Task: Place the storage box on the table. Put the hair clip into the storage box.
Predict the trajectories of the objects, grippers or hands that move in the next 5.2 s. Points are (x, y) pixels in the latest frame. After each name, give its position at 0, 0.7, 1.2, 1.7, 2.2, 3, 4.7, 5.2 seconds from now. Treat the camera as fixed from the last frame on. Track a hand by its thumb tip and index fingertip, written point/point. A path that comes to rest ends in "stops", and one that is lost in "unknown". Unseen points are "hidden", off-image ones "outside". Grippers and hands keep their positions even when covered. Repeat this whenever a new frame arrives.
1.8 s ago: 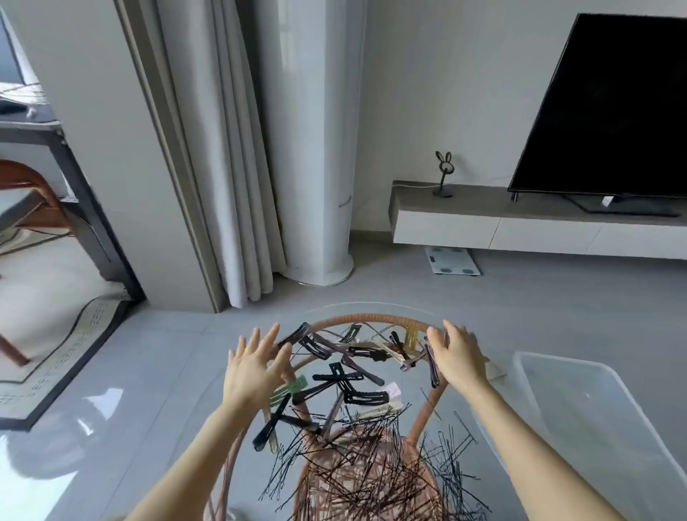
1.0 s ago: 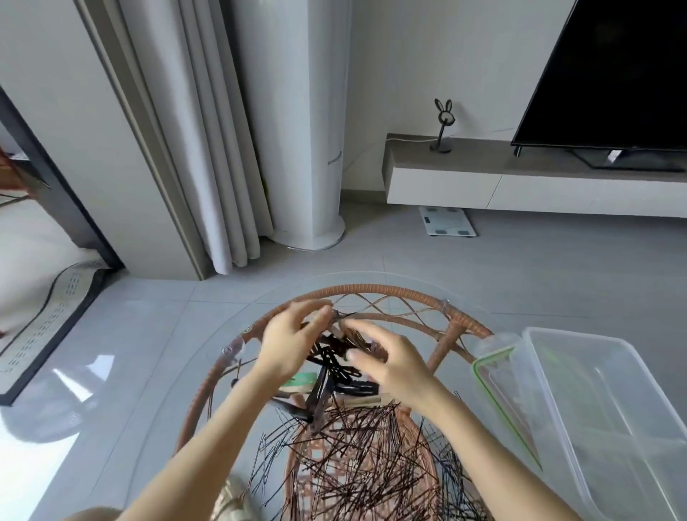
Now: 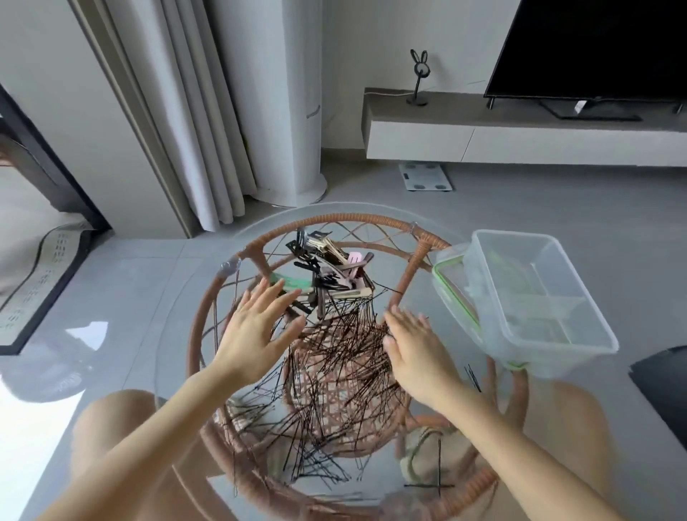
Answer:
pile of black bobby pins: (335, 371) (344, 379) (343, 368) (339, 366) (349, 367) (344, 347) stops
left hand: (305, 317)/(302, 284) (378, 483)/(387, 396) (298, 346)/(292, 320) (316, 323)/(305, 308) (342, 401)/(332, 330) (351, 398)/(332, 314) (298, 287)/(282, 263) (325, 230)/(302, 234)
right hand: (383, 331)/(382, 302) (407, 499)/(421, 372) (391, 348)/(403, 314) (353, 319)/(352, 309) (422, 476)/(419, 372) (345, 347)/(364, 269) (382, 275)/(396, 244) (309, 275)/(334, 234)

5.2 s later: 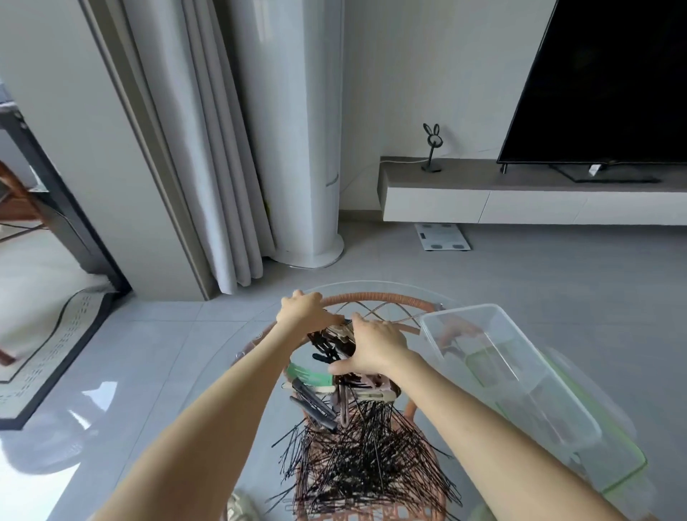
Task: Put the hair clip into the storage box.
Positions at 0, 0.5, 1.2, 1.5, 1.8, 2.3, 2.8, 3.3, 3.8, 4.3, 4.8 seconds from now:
bunch of amber and pink hair clips: hidden (361, 335) (485, 309) (492, 339) (463, 354) (463, 354) (463, 354) (463, 354) hidden hidden hidden
dark brown hair clip: hidden (329, 325) (433, 312) (459, 360) (455, 367) (455, 367) (455, 367) (455, 367) hidden hidden hidden
bunch of brown and gray hair clips: hidden hidden hidden hidden hidden hidden (353, 331) (443, 289) (479, 332) (472, 338) (466, 345)
black snap hair clip: hidden hidden hidden hidden hidden hidden (334, 333) (369, 309) hidden hidden hidden
left hand: (347, 314)/(322, 315) (321, 319)/(325, 322) (418, 293)/(418, 292) (447, 333)/(454, 335) (418, 321)/(424, 316) (342, 351)/(330, 318) (325, 338)/(324, 338) (357, 309)/(361, 312) (455, 332)/(462, 327) (328, 371)/(346, 332) (344, 359)/(343, 344)
right hand: (330, 368)/(356, 319) (370, 333)/(358, 323) (504, 311)/(496, 301) (500, 326)/(491, 322) (485, 334)/(470, 338) (341, 363)/(359, 327) (348, 341)/(361, 344) (422, 264)/(426, 280) (465, 331)/(474, 338) (415, 331)/(402, 303) (360, 369)/(358, 335)

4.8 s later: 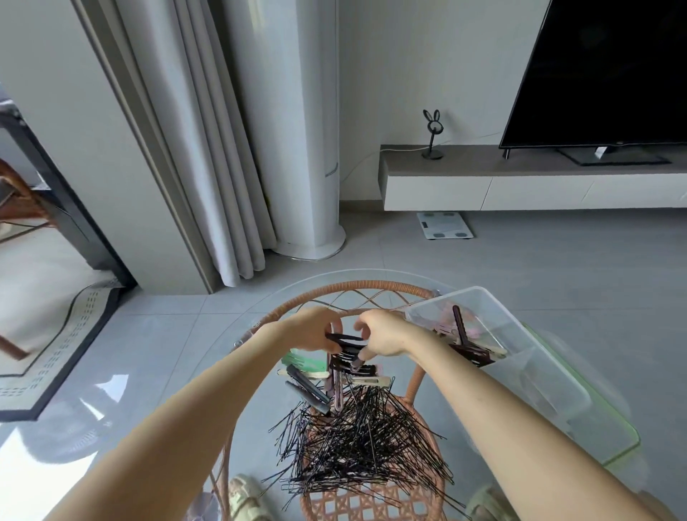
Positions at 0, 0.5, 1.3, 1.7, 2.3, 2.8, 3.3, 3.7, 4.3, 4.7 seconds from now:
green hair clip: (304, 362) (304, 362) (304, 362) (304, 362) (300, 364) (292, 372) (290, 337) (428, 296) (435, 348) (435, 348)
black hair clip: (341, 339) (303, 311) (466, 304) hidden hidden hidden hidden hidden hidden hidden
black rectangular hair clip: hidden (339, 350) (339, 350) (339, 350) (327, 350) (332, 352) (410, 310) (477, 321) hidden hidden
left hand: (340, 346)/(340, 332) (293, 318)/(287, 319) (449, 307)/(435, 316) (350, 312)/(362, 306) (298, 375)/(297, 356) (293, 374)/(290, 366) (281, 325)/(284, 338) (408, 294)/(405, 304) (332, 333)/(322, 319) (326, 351)/(316, 336)
right hand: (356, 356)/(355, 323) (349, 363)/(355, 358) (477, 330)/(489, 333) (426, 314)/(421, 303) (333, 369)/(348, 361) (337, 348)/(342, 350) (408, 312)/(413, 314) (474, 313)/(480, 310) (374, 363)/(377, 348) (366, 389)/(376, 374)

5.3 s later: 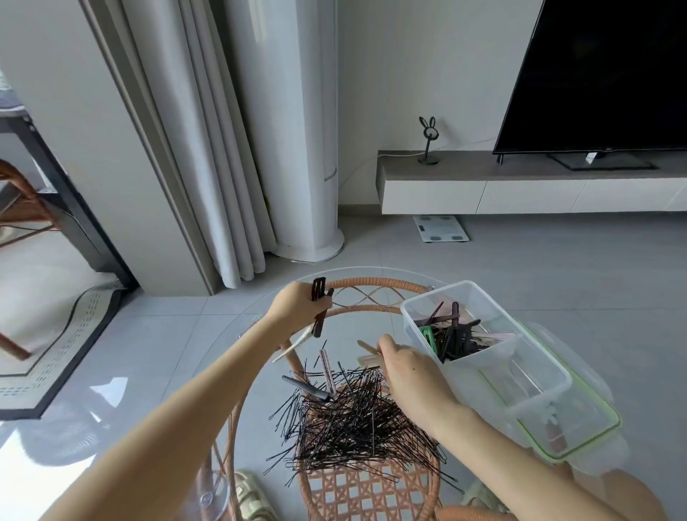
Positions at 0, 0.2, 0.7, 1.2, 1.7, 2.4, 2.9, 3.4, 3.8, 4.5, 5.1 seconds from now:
pink hair clip: hidden hidden hidden hidden hidden (414, 364) (400, 363) (404, 374) (455, 340) hidden hidden
cream hair clip: (369, 358) (381, 336) (401, 333) (394, 346) (405, 354) (384, 363) (368, 355) (339, 311) (395, 331) hidden hidden
bunch of black and brown hair clips: (320, 305) (317, 293) (364, 297) (366, 306) (374, 316) (343, 336) (329, 327) (302, 311) (371, 289) hidden hidden
left hand: (327, 298)/(321, 309) (330, 284)/(332, 290) (373, 293)/(375, 312) (382, 324)/(377, 336) (395, 336)/(387, 345) (375, 342)/(373, 349) (362, 328)/(360, 339) (326, 299)/(326, 303) (395, 298)/(392, 303) (310, 338)/(307, 330) (302, 392)/(302, 385)
right hand: (387, 355)/(379, 349) (382, 340)/(381, 334) (391, 324)/(399, 343) (384, 333)/(392, 352) (391, 330)/(380, 341) (392, 377)/(386, 381) (375, 379)/(366, 387) (383, 388)/(397, 394) (434, 330)/(434, 355) (369, 332)/(356, 316) (342, 364)/(336, 362)

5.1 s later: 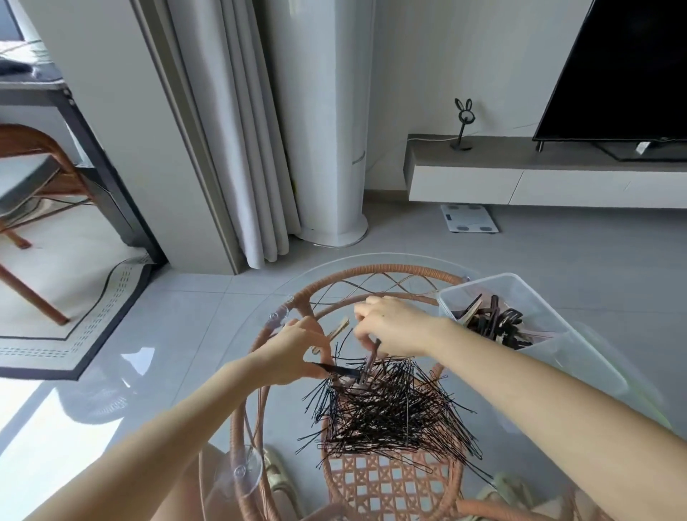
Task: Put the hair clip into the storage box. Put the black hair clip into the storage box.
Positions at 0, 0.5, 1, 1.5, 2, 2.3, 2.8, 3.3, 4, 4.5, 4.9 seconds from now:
slim cream hair clip: (335, 332) (335, 332) (379, 328) (429, 324) hidden hidden hidden hidden hidden hidden hidden
dark gray hair clip: (337, 371) (333, 309) (350, 324) (456, 287) hidden hidden hidden hidden hidden hidden hidden
long mauve hair clip: (369, 360) (369, 325) (447, 335) (530, 308) hidden hidden hidden hidden hidden hidden hidden
pile of black bobby pins: (386, 410) (386, 410) (386, 410) (386, 410) (386, 410) (372, 402) (367, 411) (371, 419) (371, 411) (372, 416) (375, 417)
small bunch of black bobby pins: hidden hidden hidden hidden hidden hidden hidden hidden (405, 424) (469, 401) (544, 374)
small bunch of black bobby pins: hidden hidden hidden hidden hidden hidden hidden hidden (345, 416) (339, 386) (359, 370)
left hand: (332, 376)/(333, 368) (309, 325)/(313, 318) (336, 322)/(332, 324) (436, 292)/(427, 312) (442, 271)/(431, 272) (353, 357)/(348, 342) (357, 360)/(369, 350) (359, 474)/(371, 381) (343, 421)/(336, 411) (339, 398)/(336, 393) (363, 382)/(361, 375)
right hand: (373, 351)/(368, 348) (386, 327)/(371, 321) (458, 340)/(439, 337) (538, 316)/(523, 303) (512, 302)/(496, 289) (422, 404)/(418, 365) (369, 395)/(382, 361) (378, 490)/(391, 382) (413, 418)/(403, 410) (484, 388)/(481, 386) (580, 365)/(573, 360)

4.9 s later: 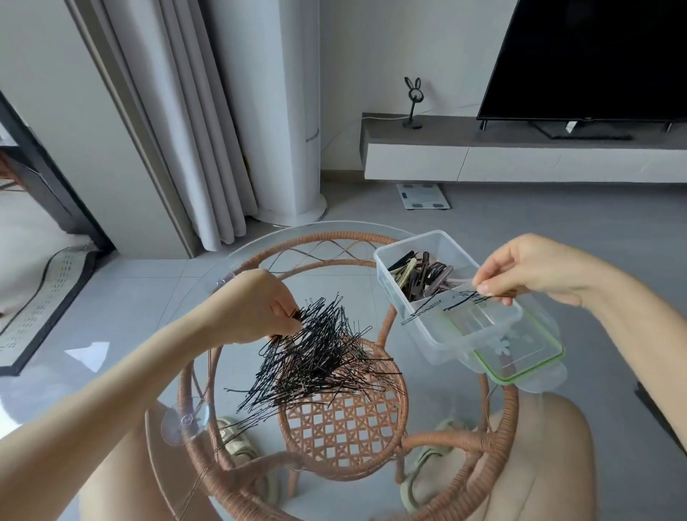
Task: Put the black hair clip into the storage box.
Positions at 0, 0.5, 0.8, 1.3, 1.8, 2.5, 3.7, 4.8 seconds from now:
pile of black bobby pins: (311, 354) (359, 367) (359, 367) (359, 367) (326, 354) (315, 350) stops
small bunch of black bobby pins: (451, 302) (450, 326) (450, 326) (450, 326) (450, 326) (450, 326) (450, 326) hidden
small bunch of black bobby pins: (298, 317) (406, 298) (487, 296) (453, 324) (453, 324) (453, 324) (453, 324) hidden
bunch of black bobby pins: hidden hidden hidden hidden hidden (335, 350) (429, 266) (466, 323)
bunch of black bobby pins: hidden hidden hidden hidden hidden (293, 364) (298, 322) (456, 287)
left hand: (300, 324)/(299, 320) (424, 285)/(413, 287) (466, 284)/(465, 292) (468, 300)/(453, 298) (318, 378)/(303, 312) (300, 371)/(290, 356) (297, 323)/(281, 333) (448, 293)/(433, 303)
right hand: (483, 296)/(477, 292) (466, 307)/(455, 305) (534, 271)/(517, 272) (500, 278)/(487, 275) (363, 406)/(346, 320) (328, 357)/(339, 343) (420, 264)/(417, 254) (503, 268)/(477, 271)

